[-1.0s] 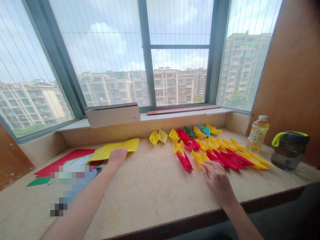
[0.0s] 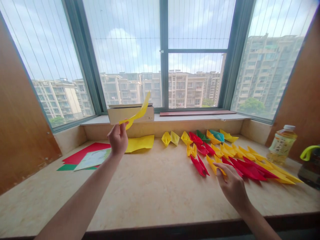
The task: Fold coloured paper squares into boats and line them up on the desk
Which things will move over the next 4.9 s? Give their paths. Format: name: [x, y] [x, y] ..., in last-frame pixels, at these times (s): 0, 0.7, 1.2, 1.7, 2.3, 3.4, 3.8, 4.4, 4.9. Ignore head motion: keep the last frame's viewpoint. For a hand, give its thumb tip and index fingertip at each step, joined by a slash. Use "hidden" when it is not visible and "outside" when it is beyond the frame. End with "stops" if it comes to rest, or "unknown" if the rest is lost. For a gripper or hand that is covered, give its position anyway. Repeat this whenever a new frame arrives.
creased yellow paper sheet: [135, 117] [170, 147] [167, 154] [168, 161] [169, 160] [164, 143] [165, 140] [155, 146] [162, 154]
left hand: [123, 125]/[127, 124] [152, 153]/[157, 148] [158, 153]/[158, 147] [160, 158]/[160, 156] [158, 155]/[160, 149] [152, 154]/[155, 148] [156, 151]/[156, 146] [153, 148]/[149, 143] [161, 156]/[162, 150]
right hand: [217, 169]/[213, 165] [186, 148]/[183, 144] [184, 152]/[182, 147] [184, 155]/[183, 154] [185, 148]/[186, 144] [185, 155]/[182, 152] [182, 155]/[180, 152] [177, 158]/[177, 148] [176, 156]/[172, 154]

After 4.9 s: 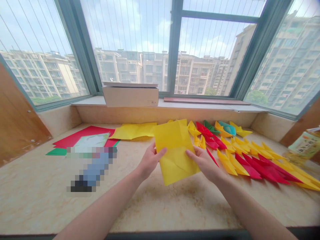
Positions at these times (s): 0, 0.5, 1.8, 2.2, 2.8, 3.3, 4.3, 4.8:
creased yellow paper sheet: [175, 151] [177, 146] [170, 140] [171, 141] [174, 143] [174, 143] [175, 146] [173, 142]
left hand: [168, 149]/[167, 141] [167, 149]/[173, 149] [170, 150]/[172, 146] [175, 157]/[176, 150] [173, 154]/[174, 150] [173, 153]/[173, 149] [170, 150]/[173, 152] [167, 146]/[170, 147]
right hand: [187, 150]/[181, 147] [191, 147]/[188, 140] [188, 149]/[194, 135] [186, 153]/[188, 138] [188, 153]/[188, 142] [189, 151]/[191, 142] [187, 151]/[190, 142] [189, 148]/[193, 137]

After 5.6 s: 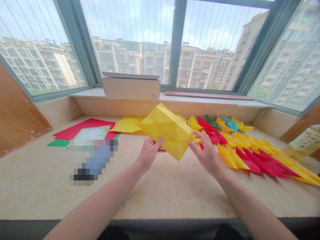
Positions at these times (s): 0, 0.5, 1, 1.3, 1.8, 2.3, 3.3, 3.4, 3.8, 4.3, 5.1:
creased yellow paper sheet: [168, 130] [170, 131] [174, 135] [178, 142] [181, 144] [181, 145] [176, 145] [178, 151] [178, 145] [178, 164] [172, 135]
left hand: [166, 137]/[167, 136] [171, 142]/[171, 140] [169, 141]/[167, 136] [173, 145]/[171, 139] [170, 142]/[172, 140] [166, 138]/[172, 138] [166, 146]/[166, 144] [169, 150]/[169, 149] [167, 141]/[164, 129] [175, 147]/[174, 153] [179, 147]/[176, 161]
right hand: [190, 142]/[193, 132] [190, 142]/[190, 134] [189, 142]/[192, 131] [190, 141]/[189, 139] [191, 140]/[187, 135] [194, 143]/[186, 138] [185, 149]/[185, 143] [182, 154]/[180, 150] [186, 147]/[179, 152] [185, 145]/[179, 151] [188, 139]/[183, 151]

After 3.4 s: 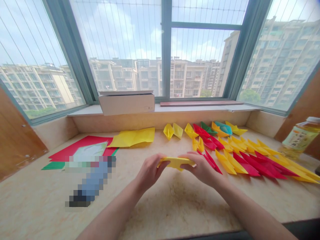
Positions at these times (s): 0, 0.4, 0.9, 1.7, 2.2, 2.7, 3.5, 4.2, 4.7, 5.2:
creased yellow paper sheet: [177, 162] [175, 156] [178, 176] [169, 146] [173, 147] [181, 162] [181, 179] [176, 168] [172, 172] [172, 173]
left hand: [167, 162]/[168, 161] [164, 153]/[161, 141] [172, 158]/[173, 165] [176, 158]/[176, 173] [175, 159]/[168, 169] [180, 170]/[176, 184] [178, 164]/[180, 172] [169, 156]/[172, 150] [165, 157]/[164, 147] [160, 159]/[163, 156]
right hand: [181, 165]/[179, 161] [184, 157]/[178, 163] [182, 156]/[178, 162] [184, 149]/[182, 161] [186, 156]/[180, 175] [189, 151]/[180, 152] [187, 153]/[185, 164] [181, 160]/[172, 155] [196, 152]/[180, 144] [184, 153]/[183, 143]

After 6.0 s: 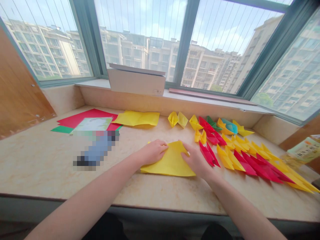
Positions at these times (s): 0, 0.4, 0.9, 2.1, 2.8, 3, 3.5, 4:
creased yellow paper sheet: [169, 161] [165, 164] [166, 161] [177, 167] [178, 131] [181, 133] stops
left hand: [165, 152]/[170, 152] [165, 151]/[170, 149] [168, 149]/[171, 147] [174, 154]/[173, 160] [174, 141]/[178, 140] [178, 147]/[183, 147] [181, 154]/[184, 152] [181, 153]/[182, 147]
right hand: [183, 154]/[178, 139] [181, 163]/[165, 159] [176, 154]/[170, 154] [187, 149]/[179, 147] [185, 150]/[183, 151] [187, 144]/[189, 153] [188, 142]/[187, 140] [186, 145]/[183, 138]

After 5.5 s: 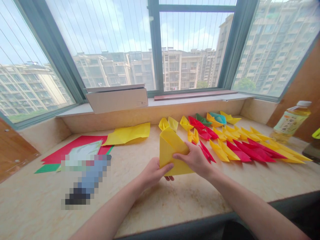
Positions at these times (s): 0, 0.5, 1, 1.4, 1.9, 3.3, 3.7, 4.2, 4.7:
creased yellow paper sheet: [173, 153] [166, 145] [164, 147] [162, 145] [163, 152] [174, 165] [173, 164] [165, 164] [168, 159]
left hand: [175, 165]/[176, 171] [171, 155]/[174, 156] [168, 153]/[171, 155] [166, 153]/[168, 159] [167, 158]/[172, 164] [163, 164]/[168, 157] [164, 164]/[169, 158] [163, 179]/[167, 159] [162, 161]/[162, 165]
right hand: [174, 155]/[177, 150] [177, 149]/[178, 137] [178, 156]/[171, 154] [172, 159]/[171, 143] [169, 168]/[162, 152] [173, 131]/[183, 145] [165, 143]/[176, 150] [168, 171]/[168, 168] [179, 159]/[180, 164]

